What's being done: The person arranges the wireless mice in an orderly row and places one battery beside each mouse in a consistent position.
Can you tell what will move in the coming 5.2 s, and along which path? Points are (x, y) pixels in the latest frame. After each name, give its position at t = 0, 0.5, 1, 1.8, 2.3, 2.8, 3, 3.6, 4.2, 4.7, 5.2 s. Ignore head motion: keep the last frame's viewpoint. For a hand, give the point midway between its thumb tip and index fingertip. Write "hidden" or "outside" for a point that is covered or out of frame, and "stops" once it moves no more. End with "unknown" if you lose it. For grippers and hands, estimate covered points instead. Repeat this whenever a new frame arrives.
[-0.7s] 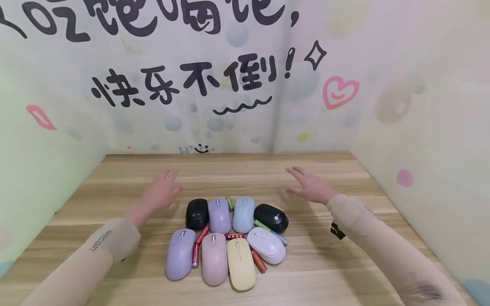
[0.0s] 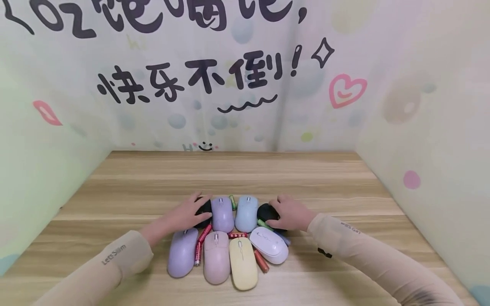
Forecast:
black mouse with logo: (271, 216) (272, 213) (300, 167) (292, 171) stops
light blue mouse: (247, 213) (247, 213) (247, 213) (247, 213) (247, 213) (246, 221) (246, 220) (255, 186) (257, 173) stops
left hand: (210, 204) (210, 211) (207, 215) (199, 214) stops
right hand: (267, 213) (269, 207) (296, 163) (290, 169) (259, 178) (237, 209) (237, 209) (244, 180) (253, 166) (255, 158) (266, 195)

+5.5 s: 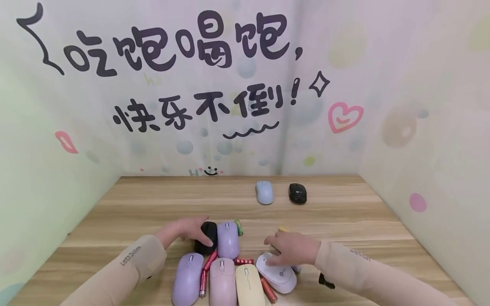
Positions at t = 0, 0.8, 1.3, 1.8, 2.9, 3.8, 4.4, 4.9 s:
black mouse: (207, 237) (200, 217) (190, 196) stops
purple mouse: (228, 240) (228, 240) (228, 240) (228, 240) (229, 240) (227, 201) (228, 197) (228, 196)
left hand: (209, 230) (206, 215) (192, 196) (194, 193) (232, 233) (230, 195) stops
right hand: (267, 252) (267, 269) stops

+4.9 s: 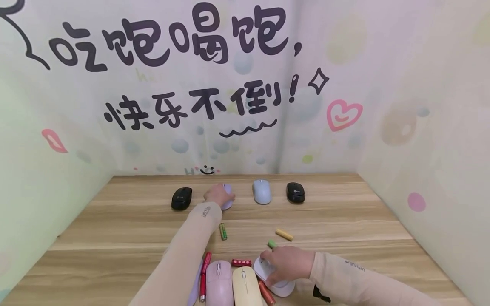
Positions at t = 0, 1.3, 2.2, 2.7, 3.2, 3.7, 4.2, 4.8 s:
white mouse: (273, 275) (285, 232) (307, 225) stops
cream yellow mouse: (247, 290) (247, 290) (247, 290) (247, 290) (247, 290) (246, 292) (253, 282) (263, 221)
red battery with white lettering: (241, 263) (241, 263) (241, 263) (241, 263) (241, 263) (241, 263) (241, 251) (240, 238)
left hand: (228, 192) (209, 236) (209, 237) (209, 238) (209, 237) (208, 240) (203, 249) (204, 246)
right hand: (263, 272) (276, 226) (299, 219) (284, 210) (242, 267) (234, 285) (237, 271) (256, 214)

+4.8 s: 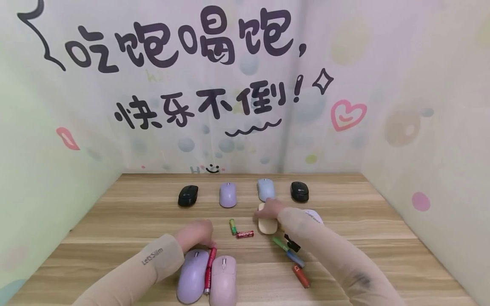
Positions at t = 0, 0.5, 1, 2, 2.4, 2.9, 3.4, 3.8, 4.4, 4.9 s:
purple mouse: (193, 276) (193, 276) (193, 276) (191, 270) (182, 243) (180, 225) (182, 223) stops
left hand: (210, 242) (209, 242) (207, 248) (201, 255) (190, 231) (186, 217) (188, 216) (190, 215) (234, 268) (235, 259)
right hand: (260, 211) (263, 216) (265, 217) (298, 204) (302, 210) (301, 214) stops

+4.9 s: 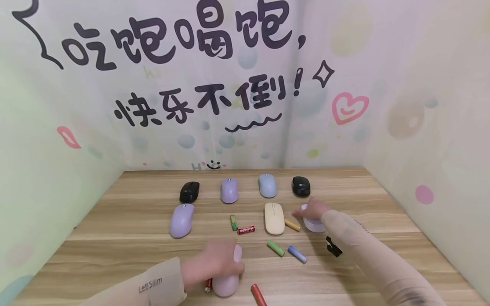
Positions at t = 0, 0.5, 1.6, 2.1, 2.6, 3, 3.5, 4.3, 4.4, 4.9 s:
pink mouse: (227, 270) (219, 221) (229, 221) stops
yellow battery: (292, 225) (292, 225) (292, 225) (292, 225) (292, 225) (292, 225) (290, 223) (299, 205) (305, 199) (319, 189)
left hand: (236, 255) (225, 212) (233, 214) (234, 214) (233, 214) (230, 207) (216, 207) (188, 212) stops
right hand: (302, 209) (302, 209) (301, 209) (301, 209) (301, 209) (301, 208) (289, 219) (294, 207) (300, 200) (314, 191)

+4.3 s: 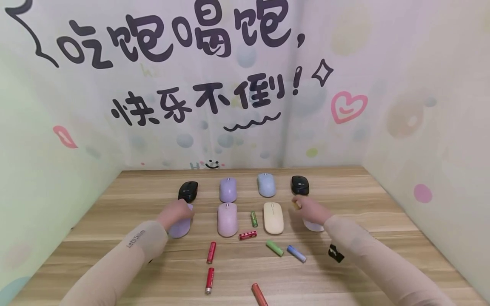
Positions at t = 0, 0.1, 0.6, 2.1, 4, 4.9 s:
yellow battery: (298, 204) (304, 198) (318, 188) (311, 185) stops
blue battery: (296, 253) (296, 253) (296, 253) (296, 253) hidden (326, 208)
right hand: (293, 207) (299, 199) (313, 190) (311, 188) unknown

